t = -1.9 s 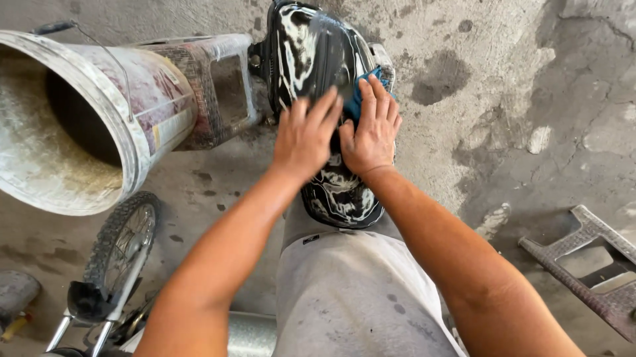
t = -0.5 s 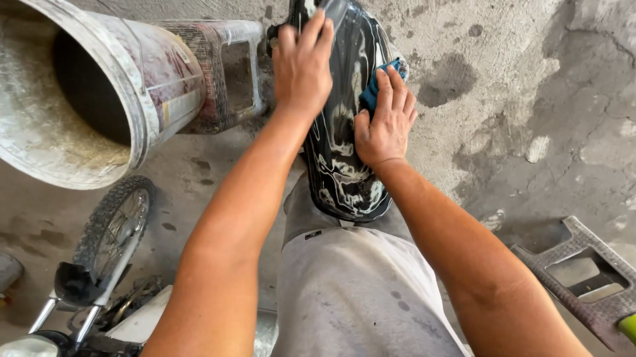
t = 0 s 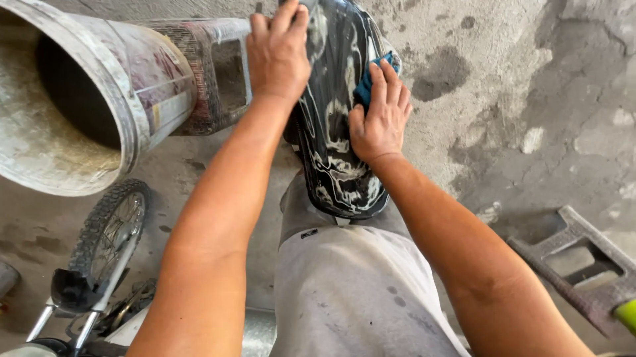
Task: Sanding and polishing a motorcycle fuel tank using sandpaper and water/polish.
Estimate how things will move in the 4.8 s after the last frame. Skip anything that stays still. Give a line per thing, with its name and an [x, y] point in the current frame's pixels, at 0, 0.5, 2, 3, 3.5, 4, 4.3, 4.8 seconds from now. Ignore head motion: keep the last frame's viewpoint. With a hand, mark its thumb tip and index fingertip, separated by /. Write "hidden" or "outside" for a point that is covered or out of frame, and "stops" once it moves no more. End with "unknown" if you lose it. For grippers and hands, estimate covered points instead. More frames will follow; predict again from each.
folded grey sandpaper strip: [304, 5] [305, 13] [341, 115] [354, 83] [350, 24] outside [365, 55] [356, 84]
left hand: [298, 40]/[303, 14] [298, 50]/[303, 21] [324, 145]/[339, 120] [330, 122]/[348, 92] [337, 58]/[345, 32] [341, 33]/[352, 11] [348, 89]/[359, 71] [333, 118]/[352, 96]

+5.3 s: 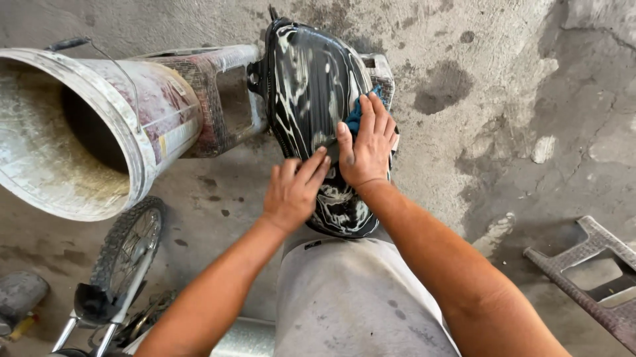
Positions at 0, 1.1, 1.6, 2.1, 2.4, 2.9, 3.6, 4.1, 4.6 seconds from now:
blue cloth rag: [359, 111] [354, 115] [326, 142] [288, 34] [323, 144] [329, 21] [317, 197] [263, 253] [91, 227]
folded grey sandpaper strip: [331, 147] [321, 164] [275, 146] [276, 148] [277, 149] [277, 147] [265, 191] [243, 240] [84, 224]
black motorcycle fuel tank: [326, 127] [320, 134] [319, 128] [309, 127] [309, 124] [315, 123] [320, 132] stops
left hand: [313, 174]/[326, 153] [313, 197]/[317, 176] [278, 161]/[274, 148] [285, 165]/[278, 151] [284, 167]/[277, 153] [289, 166]/[279, 151] [259, 195]/[263, 179] [229, 241]/[237, 222] [95, 240]/[83, 216]
right hand: [342, 123]/[366, 95] [340, 124]/[362, 95] [311, 200]/[297, 176] [264, 79]/[258, 43] [308, 200]/[296, 170] [330, 23]/[335, 29] [302, 225]/[299, 207] [274, 240]/[256, 237] [98, 238]/[77, 208]

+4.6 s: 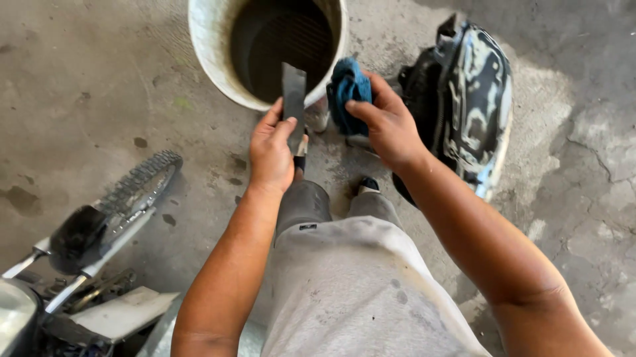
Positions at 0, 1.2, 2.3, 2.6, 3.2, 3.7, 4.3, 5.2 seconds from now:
blue cloth rag: [348, 94] [264, 28] [298, 85] [270, 31] [273, 29] [263, 15] [283, 41] [487, 145]
folded grey sandpaper strip: [293, 101] [259, 56] [255, 59] [265, 48] [261, 50] [254, 42] [267, 59] [422, 146]
left hand: [293, 120]/[292, 95] [257, 70]/[260, 53] [252, 68]/[256, 51] [261, 64]/[263, 49] [262, 57]/[269, 37] [256, 60]/[261, 36] [268, 79]/[276, 59] [417, 157]/[420, 137]
right hand: [351, 105]/[346, 74] [284, 44]/[281, 48] [300, 88]/[305, 79] [286, 26]/[281, 17] [271, 9]/[272, 32] [257, 7]/[265, 1] [276, 34]/[289, 32] [473, 164]/[486, 143]

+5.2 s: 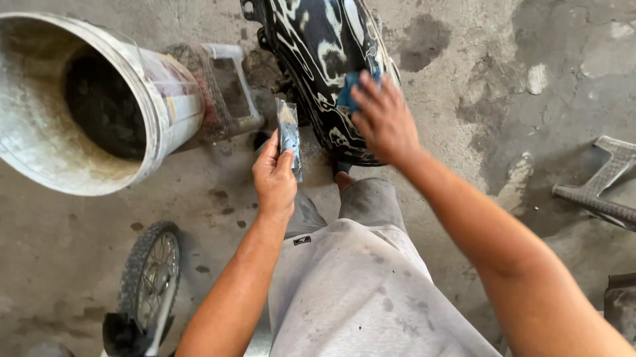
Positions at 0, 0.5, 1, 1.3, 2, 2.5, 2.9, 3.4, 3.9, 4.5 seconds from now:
blue cloth rag: [355, 89] [397, 140] [363, 101] [372, 118] [389, 78] [390, 53] [384, 33] [380, 30] stops
folded grey sandpaper strip: [289, 137] [311, 117] [320, 117] [310, 112] [356, 43] outside [360, 41] [365, 42] [362, 46] outside
black motorcycle fuel tank: [333, 64] [333, 64] [333, 64] [333, 64] [355, 73] [347, 76] [345, 73] [345, 68] stops
left hand: [290, 151]/[284, 128] [312, 134]/[307, 110] [320, 134]/[316, 110] [311, 130]/[306, 106] [342, 74]/[349, 48] [329, 35]/[331, 6] [344, 73]/[349, 49] [358, 78]/[359, 54] [354, 82]/[361, 55] [343, 5]/outside
right hand: [353, 117]/[354, 88] [386, 164]/[397, 138] [353, 132]/[357, 104] [367, 146]/[368, 118] [383, 103]/[383, 82] [388, 69]/[390, 50] [379, 45]/[384, 30] [382, 45]/[385, 30] [382, 46]/[386, 18] [383, 48]/[388, 35]

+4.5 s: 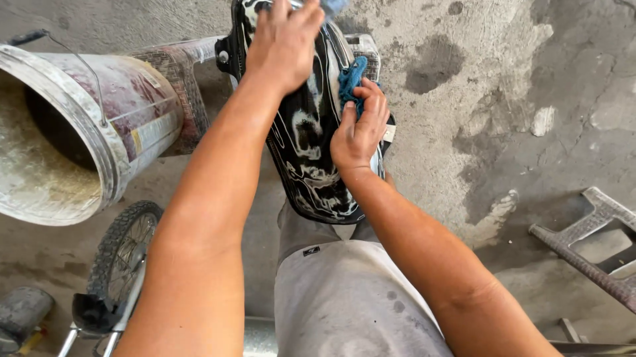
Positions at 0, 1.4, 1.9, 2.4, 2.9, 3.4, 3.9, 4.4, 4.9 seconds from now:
blue cloth rag: [352, 81] [301, 144] [300, 172] [308, 167] [316, 161] [295, 125] [276, 66] [283, 65] [282, 69]
folded grey sandpaper strip: [331, 7] [325, 2] [372, 105] [366, 111] [309, 110] [333, 61] [339, 39] [335, 46] [344, 114]
black motorcycle fuel tank: [308, 109] [315, 106] [318, 106] [316, 113] [303, 132] [307, 120] [309, 116] [311, 114] [306, 117]
left hand: [310, 45]/[327, 22] [300, 34]/[317, 13] [362, 110]/[364, 114] [331, 132]/[353, 113] [306, 149]/[290, 112] [304, 147]/[293, 123] [308, 89]/[294, 52] [309, 93]/[293, 57] [306, 85]/[290, 55]
right hand: [350, 106]/[356, 94] [307, 176]/[301, 161] [299, 184]/[302, 159] [300, 192]/[297, 168] [316, 153]/[313, 136] [340, 90]/[340, 74] [347, 72]/[346, 56] [344, 80]/[344, 73] [352, 146]/[347, 135]

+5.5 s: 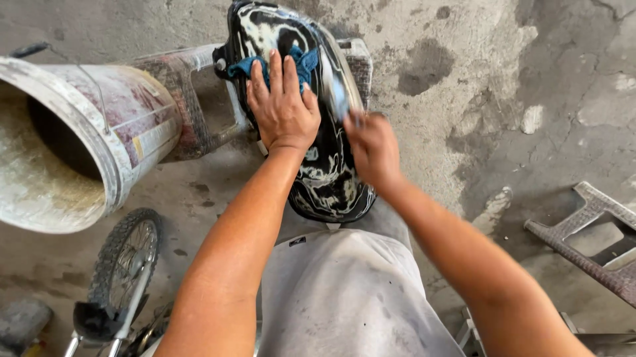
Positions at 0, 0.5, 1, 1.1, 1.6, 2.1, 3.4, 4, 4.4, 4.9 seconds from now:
folded grey sandpaper strip: [340, 101] [344, 142] [353, 165] [344, 134] [354, 169] [345, 135] [341, 162] [343, 156] [325, 90] [316, 23]
right hand: [349, 129]/[344, 120] [356, 173]/[352, 163] [360, 195]/[355, 184] [355, 171]/[350, 157] [362, 193]/[358, 183] [363, 158]/[358, 156] [339, 206]/[347, 165] [347, 200]/[355, 158] [328, 139]/[342, 94] [312, 61]/[331, 25]

